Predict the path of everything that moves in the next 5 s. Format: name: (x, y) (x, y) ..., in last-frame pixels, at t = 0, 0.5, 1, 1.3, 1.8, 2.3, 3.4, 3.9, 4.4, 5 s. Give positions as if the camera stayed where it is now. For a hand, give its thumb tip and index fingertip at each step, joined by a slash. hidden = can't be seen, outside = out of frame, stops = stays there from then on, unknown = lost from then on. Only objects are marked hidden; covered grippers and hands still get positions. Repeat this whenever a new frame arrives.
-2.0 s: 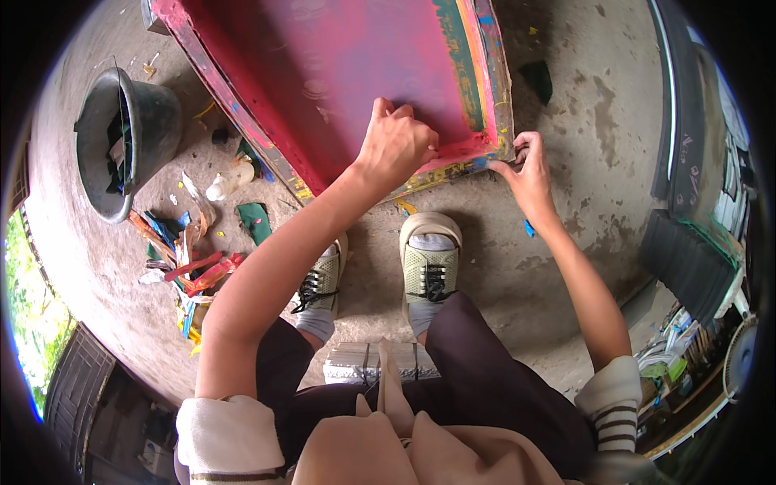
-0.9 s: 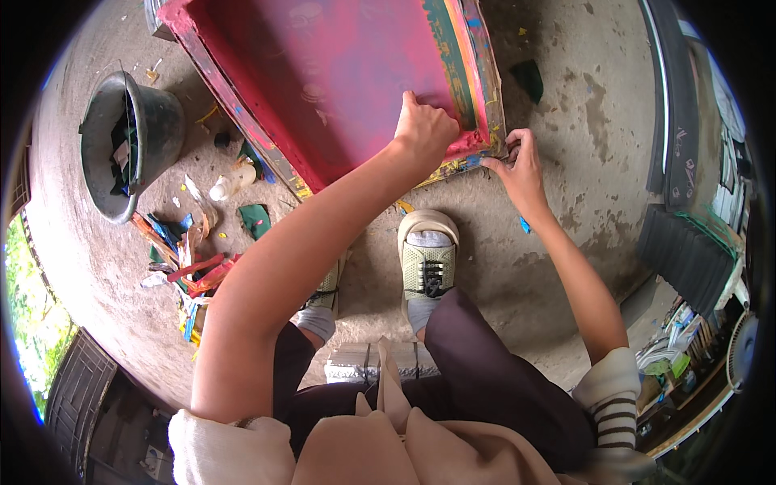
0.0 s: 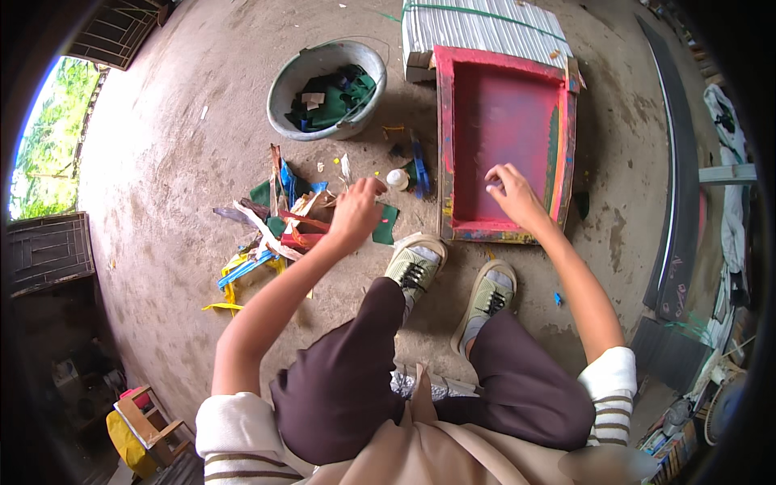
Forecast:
blue utility knife: (420, 169) (437, 151) (457, 132) (532, 212) (571, 248) (557, 241) (545, 240) (539, 244) stops
left hand: (383, 201)/(381, 193) (431, 170)/(428, 154) (465, 160)/(449, 136) (510, 216)/(513, 191) (511, 249)/(520, 223) (513, 249)/(515, 220) (512, 246)/(508, 212) stops
right hand: (490, 187)/(493, 177) (509, 212)/(508, 208) (499, 190)/(490, 193) (538, 201)/(525, 199) (569, 252)/(567, 237) (565, 252)/(559, 238) (547, 254)/(538, 234) (544, 257)/(546, 244) (541, 246)/(545, 249) (540, 249)/(542, 245)

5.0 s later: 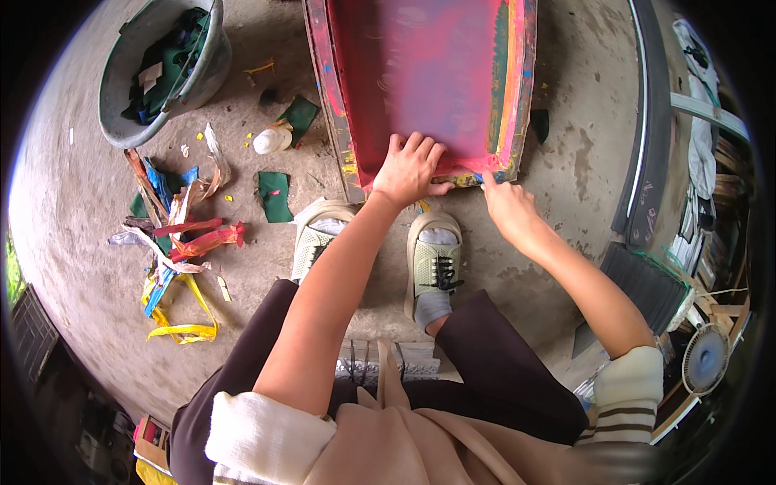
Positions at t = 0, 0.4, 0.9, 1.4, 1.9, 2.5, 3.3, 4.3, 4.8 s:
blue utility knife: (484, 181) (486, 178) (484, 178) (487, 179) (486, 180) (491, 178) (491, 177) (488, 177) (502, 179)
right hand: (488, 188)/(490, 180) (489, 181)/(491, 175) (491, 189)/(490, 176) (487, 182)/(491, 178) (497, 189)/(494, 175) (490, 179)/(493, 173) (495, 183)/(496, 169) (498, 186)/(496, 172) (501, 178)/(503, 184)

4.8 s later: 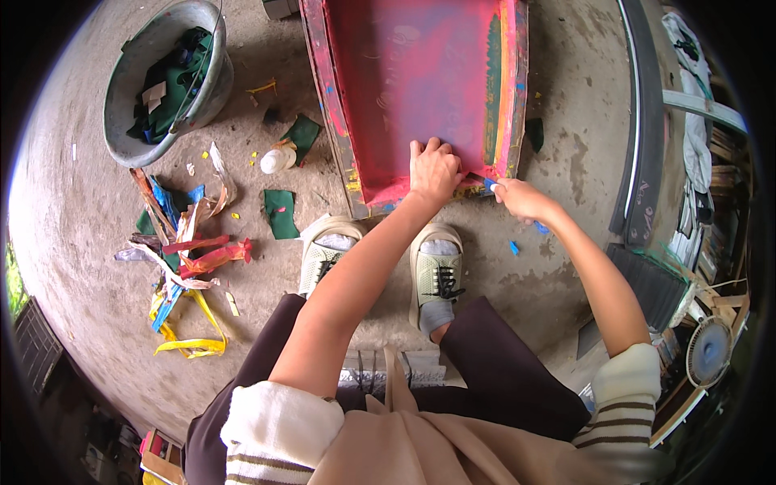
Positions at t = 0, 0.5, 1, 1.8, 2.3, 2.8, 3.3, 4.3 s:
blue utility knife: (495, 188) (501, 192) (490, 188) (491, 192) (487, 185) (515, 190) (497, 191) (482, 186)
left hand: (458, 177)/(453, 171) (450, 176)/(454, 172) (453, 175)/(454, 168) (454, 171)/(456, 161) (456, 175)/(456, 162) (452, 177)/(456, 164) (453, 169)/(463, 140) (455, 168)/(468, 138)
right hand: (494, 187)/(497, 193) (505, 198)/(513, 197) (492, 193)/(499, 187) (490, 198)/(488, 184) (485, 187)/(491, 182) (514, 191)/(521, 192) (496, 194)/(503, 190) (483, 193)/(492, 190)

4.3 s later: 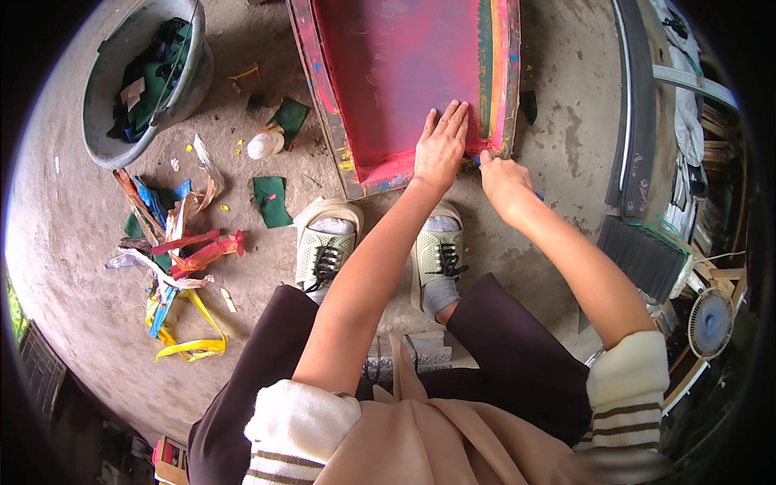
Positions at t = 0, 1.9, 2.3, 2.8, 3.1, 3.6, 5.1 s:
blue utility knife: (481, 161) (490, 166) (492, 161) (536, 163) (510, 166) (491, 162) (485, 160)
left hand: (453, 143)/(465, 112) (455, 149)/(469, 106) (468, 151)/(469, 105) (455, 151)/(469, 105) (453, 151)/(472, 91) (460, 146)/(477, 122) (458, 156)/(464, 115)
right hand: (483, 168)/(492, 165) (500, 180)/(497, 168) (489, 164)/(498, 162) (534, 166)/(540, 168) (510, 170)/(515, 173) (492, 163)/(497, 164) (480, 155)/(493, 162)

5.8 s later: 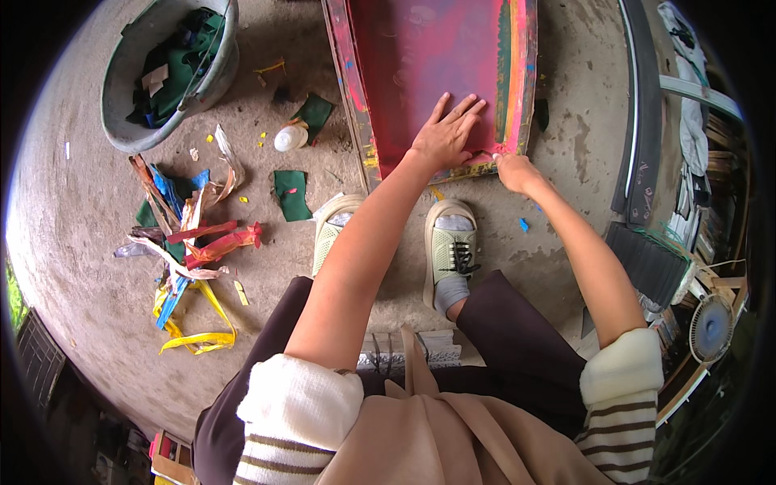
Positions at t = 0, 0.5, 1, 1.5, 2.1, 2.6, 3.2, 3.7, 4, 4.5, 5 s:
blue utility knife: (497, 159) (497, 158) (523, 164) (497, 164) (497, 164) (497, 165) (499, 158) (539, 157) (516, 170) (501, 166) (500, 164)
left hand: (470, 156)/(478, 116) (476, 156)/(476, 127) (477, 141)/(487, 113) (472, 149)/(484, 116) (477, 143)/(485, 122) (477, 148)/(485, 124) (479, 149)/(485, 125) (475, 155)/(471, 138) (468, 157)/(473, 126) (473, 150)/(483, 121) (480, 149)/(488, 122)
right hand: (491, 153)/(503, 169) (497, 160)/(502, 175) (524, 162)/(529, 170) (497, 164)/(504, 162) (504, 170)/(505, 164) (499, 168)/(503, 163) (493, 156)/(498, 163) (542, 156)/(538, 165) (521, 168)/(517, 175) (499, 167)/(505, 163) (498, 166)/(505, 160)

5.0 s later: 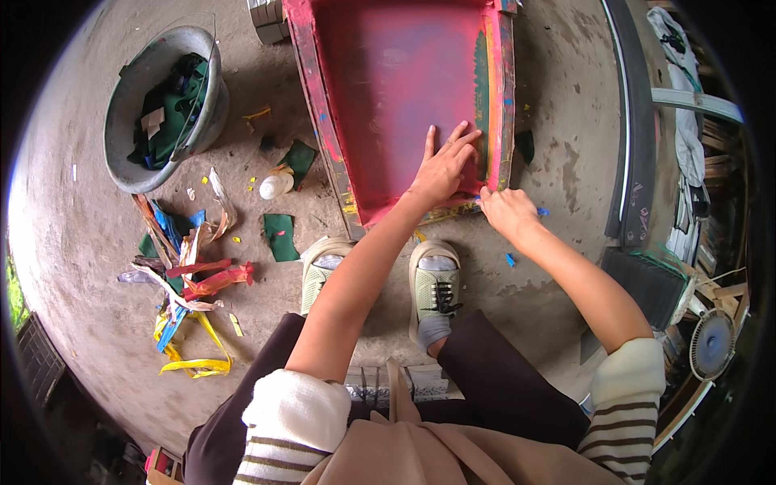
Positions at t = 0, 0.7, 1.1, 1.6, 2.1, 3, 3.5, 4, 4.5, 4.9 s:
blue utility knife: (484, 201) (483, 204) (482, 200) (485, 199) (562, 194) (460, 213) (454, 210) (450, 200) (447, 204) (454, 201)
left hand: (463, 187)/(470, 160) (464, 195)/(464, 162) (462, 196)/(467, 159) (461, 195)/(457, 159) (357, 168)/(365, 152) (397, 199)/(394, 191) (396, 195)/(394, 192) stops
right hand: (482, 203)/(490, 196) (491, 212)/(491, 200) (481, 199)/(490, 206) (473, 195)/(482, 203) (565, 198)/(569, 190) (458, 213)/(472, 207) (451, 211)/(466, 206) (446, 200)/(461, 220) (444, 209)/(458, 205) (446, 196)/(459, 212)

